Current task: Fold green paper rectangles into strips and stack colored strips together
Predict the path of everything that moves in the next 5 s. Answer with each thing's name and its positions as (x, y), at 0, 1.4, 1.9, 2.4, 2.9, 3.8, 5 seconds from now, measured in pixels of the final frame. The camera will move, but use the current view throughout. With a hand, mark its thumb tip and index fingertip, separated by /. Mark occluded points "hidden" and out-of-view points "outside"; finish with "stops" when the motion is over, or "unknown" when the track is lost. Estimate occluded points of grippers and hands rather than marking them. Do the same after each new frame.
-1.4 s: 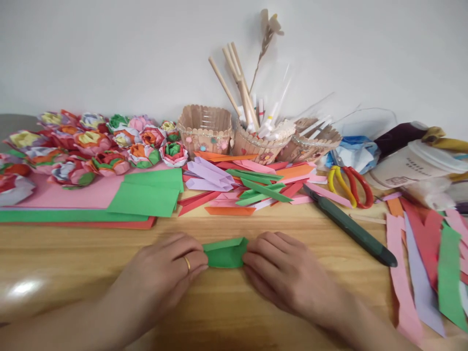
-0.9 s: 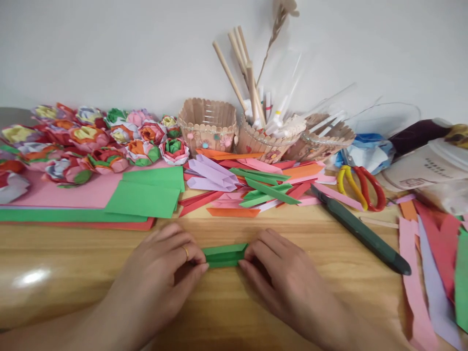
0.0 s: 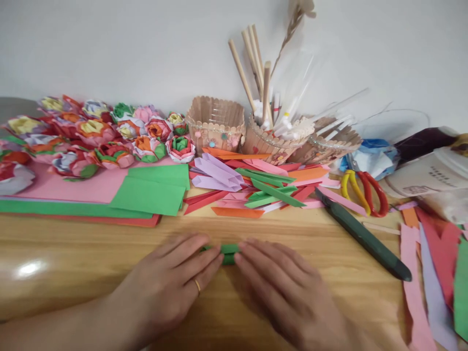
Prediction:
left hand: (199, 265)/(223, 259) (196, 279)/(219, 268) (191, 280)/(222, 268) (213, 270)/(213, 267) (211, 242)/(206, 252) (204, 247)/(214, 253) (237, 338)/(214, 337)
right hand: (248, 283)/(233, 259) (232, 318)/(221, 256) (262, 302)/(248, 254) (245, 265)/(240, 262) (237, 243)/(239, 249) (253, 244)/(237, 243) (242, 325)/(246, 343)

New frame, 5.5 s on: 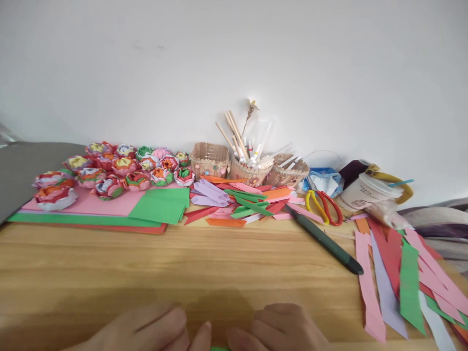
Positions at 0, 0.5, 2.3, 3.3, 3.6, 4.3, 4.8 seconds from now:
green folded paper strip: hidden (219, 309) (238, 197) (252, 199) stops
green paper rectangle: (156, 210) (156, 210) hidden (216, 263) (219, 269) (218, 264) (217, 260)

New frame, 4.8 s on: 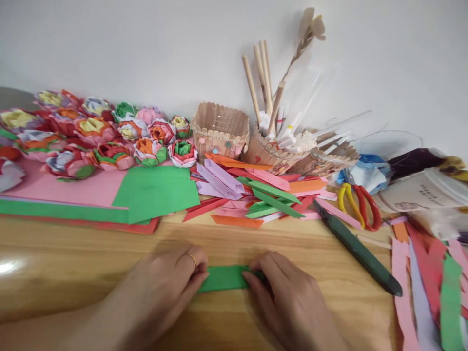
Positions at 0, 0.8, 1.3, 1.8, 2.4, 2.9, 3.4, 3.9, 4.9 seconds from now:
green paper rectangle: (225, 278) (235, 277) (228, 275) (221, 277) (223, 278) (226, 275) (247, 309) (248, 286) (245, 275)
left hand: (197, 260)/(200, 278) (221, 304)/(232, 287) (216, 309)/(230, 284) (190, 312)/(205, 292) (177, 326)/(199, 295) (177, 305)/(193, 276) (232, 297)/(225, 287) (240, 301)/(234, 285) (222, 324)/(219, 310)
right hand: (253, 268)/(254, 281) (255, 270)/(253, 277) (234, 339)/(231, 282) outside/(229, 283) outside/(202, 287) (248, 342)/(250, 277) (274, 323)/(262, 282) (254, 318)/(240, 301) (253, 314)/(248, 305)

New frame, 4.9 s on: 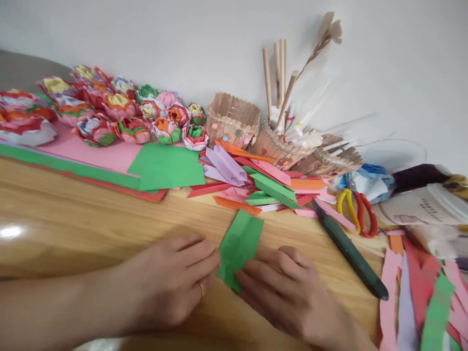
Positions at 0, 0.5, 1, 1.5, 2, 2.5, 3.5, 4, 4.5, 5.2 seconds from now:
green paper rectangle: (238, 250) (239, 250) (238, 249) (239, 247) (237, 295) (242, 290) (239, 294) (242, 293) (234, 286) (237, 249)
left hand: (213, 281)/(210, 278) (212, 308)/(216, 297) (210, 297)/(214, 298) (213, 290)/(221, 286) (215, 284)/(222, 268) (216, 266)/(226, 254) (216, 261)/(226, 255) (220, 267)/(229, 254) (214, 258)/(232, 252) (214, 273)/(212, 287)
right hand: (242, 282)/(238, 276) (241, 271)/(243, 284) (241, 266)/(241, 280) (246, 266)/(237, 273) (239, 278)/(225, 268) (243, 246)/(237, 249) (244, 266)/(235, 261) (250, 262)/(231, 248) (251, 292)/(245, 305) (242, 267)/(240, 277)

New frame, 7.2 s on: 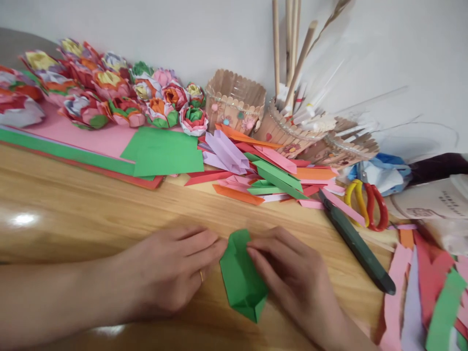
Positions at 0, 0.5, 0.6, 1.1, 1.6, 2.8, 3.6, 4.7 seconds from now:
green paper rectangle: (243, 275) (249, 267) (249, 268) (240, 279) (239, 282) (238, 247) (237, 237) (237, 232)
left hand: (213, 267)/(216, 264) (223, 259)/(228, 255) (223, 261)/(230, 255) (225, 259)/(233, 251) (223, 250)/(237, 248) (204, 255)/(214, 245) (211, 242)/(215, 248) (218, 227)/(213, 241)
right hand: (250, 253)/(241, 254) (249, 241)/(248, 244) (248, 243)/(249, 253) (253, 243)/(245, 244) (256, 264)/(241, 259) (273, 257)/(259, 254) (264, 252)/(257, 258) (259, 241)/(257, 252)

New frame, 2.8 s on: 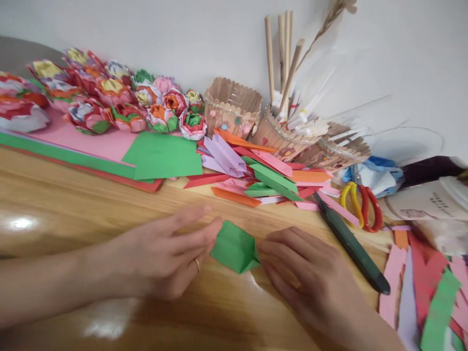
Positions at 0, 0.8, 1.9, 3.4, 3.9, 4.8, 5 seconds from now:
green paper rectangle: (235, 247) (234, 237) (235, 233) (223, 246) (229, 247) (229, 238) (229, 236)
left hand: (202, 255)/(212, 245) (209, 242)/(213, 249) (216, 228)/(211, 242) (211, 229)/(220, 225) (219, 237)/(217, 245) (214, 237)/(210, 247) (212, 234)/(206, 249)
right hand: (269, 257)/(256, 254) (260, 252)/(254, 258) (256, 241)/(254, 252) (237, 303)/(214, 292) (249, 256)/(235, 237) (250, 253)/(245, 247) (250, 248)/(246, 245)

